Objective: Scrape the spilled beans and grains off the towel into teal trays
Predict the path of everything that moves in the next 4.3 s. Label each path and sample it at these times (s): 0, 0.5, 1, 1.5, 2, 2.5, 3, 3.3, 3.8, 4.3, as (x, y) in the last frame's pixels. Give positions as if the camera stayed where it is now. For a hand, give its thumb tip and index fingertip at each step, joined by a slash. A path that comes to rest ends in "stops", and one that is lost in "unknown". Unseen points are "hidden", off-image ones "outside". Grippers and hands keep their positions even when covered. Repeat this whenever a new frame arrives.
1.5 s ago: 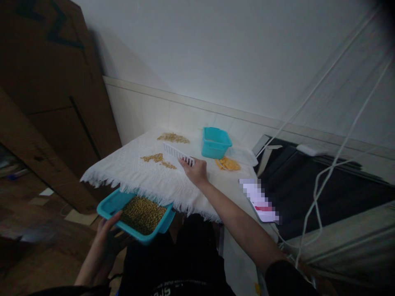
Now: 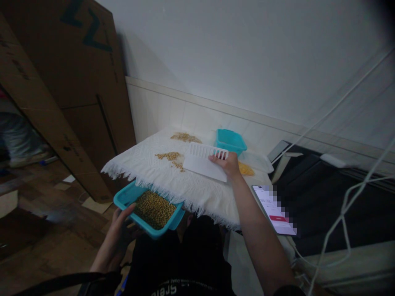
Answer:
white slotted plastic scraper: (206, 161) (201, 164) (195, 166) (192, 166) (187, 169) (187, 166) (201, 161) stops
pile of spilled soybeans: (171, 157) (170, 157) (167, 156) (166, 156) (164, 156) (162, 156) (170, 157) stops
right hand: (207, 157)/(215, 159) (203, 159)/(210, 161) (196, 163)/(202, 164) (192, 163)/(200, 164) (186, 167)/(194, 167) (188, 164)/(194, 164) (202, 157)/(210, 158) stops

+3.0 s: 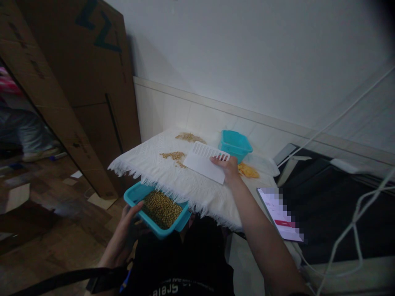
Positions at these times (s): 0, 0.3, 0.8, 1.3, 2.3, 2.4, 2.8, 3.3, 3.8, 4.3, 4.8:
white slotted plastic scraper: (206, 161) (207, 161) (207, 161) (207, 162) (199, 166) (198, 167) (196, 169) (183, 174) (200, 162) (199, 165) (193, 166)
right hand: (207, 158)/(216, 158) (208, 158)/(216, 158) (209, 158)/(218, 158) (208, 158)/(217, 158) (201, 163)/(207, 162) (199, 164)/(205, 162) (198, 164)/(201, 163) (188, 173)/(192, 175) (203, 159)/(206, 162) (202, 161)/(205, 165) (194, 164)/(198, 168)

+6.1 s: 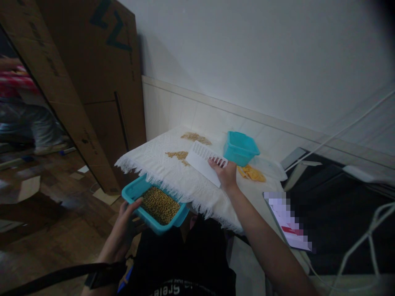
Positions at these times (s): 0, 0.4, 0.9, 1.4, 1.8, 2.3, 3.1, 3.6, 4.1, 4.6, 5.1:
white slotted plastic scraper: (206, 162) (201, 164) (202, 165) (199, 166) (199, 166) (196, 168) (198, 165) (193, 169) (183, 171) (174, 179) (208, 163)
right hand: (208, 160)/(211, 163) (203, 161)/(207, 166) (204, 163)/(206, 166) (203, 164)/(208, 168) (202, 164)/(209, 171) (199, 165)/(204, 172) (201, 163)/(202, 167) (196, 166)/(197, 171) (188, 173)/(193, 184) (181, 178)/(184, 190) (211, 159)/(214, 168)

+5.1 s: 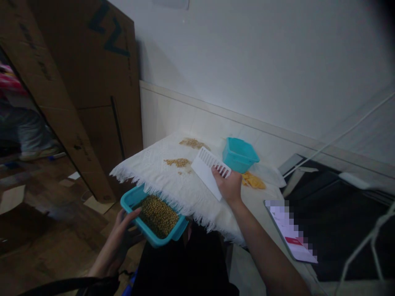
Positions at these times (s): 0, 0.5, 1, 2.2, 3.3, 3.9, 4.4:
white slotted plastic scraper: (209, 172) (204, 177) (199, 175) (190, 174) (198, 168) (185, 176) (196, 179)
right hand: (212, 168)/(215, 177) (208, 173)/(211, 185) (202, 173)/(203, 181) (193, 172)/(192, 177) (199, 167)/(206, 176) (190, 176)/(190, 182) (196, 181)/(197, 187)

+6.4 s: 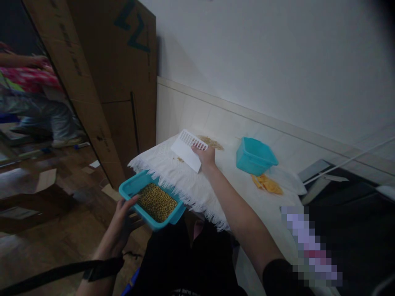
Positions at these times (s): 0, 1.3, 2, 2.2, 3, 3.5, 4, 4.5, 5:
white slotted plastic scraper: (188, 150) (181, 153) (191, 162) (192, 165) (188, 168) (186, 161) (192, 157) (199, 153) (195, 154)
pile of spilled soybeans: (180, 160) (174, 163) (173, 164) (173, 164) (196, 159) (170, 162) (178, 160) (184, 158) (182, 158)
right hand: (189, 146)/(192, 145) (182, 152)/(186, 154) (193, 163)/(197, 172) (194, 165)/(197, 174) (191, 169)/(196, 179) (188, 160)/(191, 165) (194, 155)/(198, 158) (202, 151)/(203, 155) (198, 152)/(199, 155)

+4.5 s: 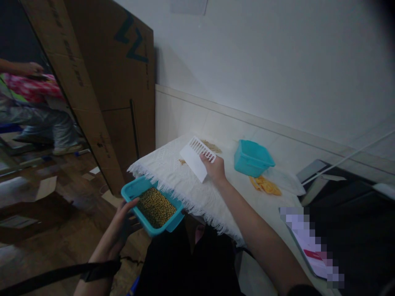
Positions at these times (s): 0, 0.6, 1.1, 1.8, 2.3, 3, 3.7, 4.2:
white slotted plastic scraper: (197, 157) (194, 158) (192, 159) (187, 160) (181, 164) (173, 171) (208, 157) (197, 157)
pile of spilled soybeans: (183, 162) (181, 162) (179, 164) (175, 165) (171, 169) (190, 163) (190, 163) (185, 163)
right hand: (200, 155)/(201, 159) (196, 156)/(197, 159) (194, 157)/(195, 162) (189, 159)/(193, 166) (183, 164)/(187, 171) (175, 173)/(178, 179) (212, 151)/(213, 156) (199, 154)/(202, 161)

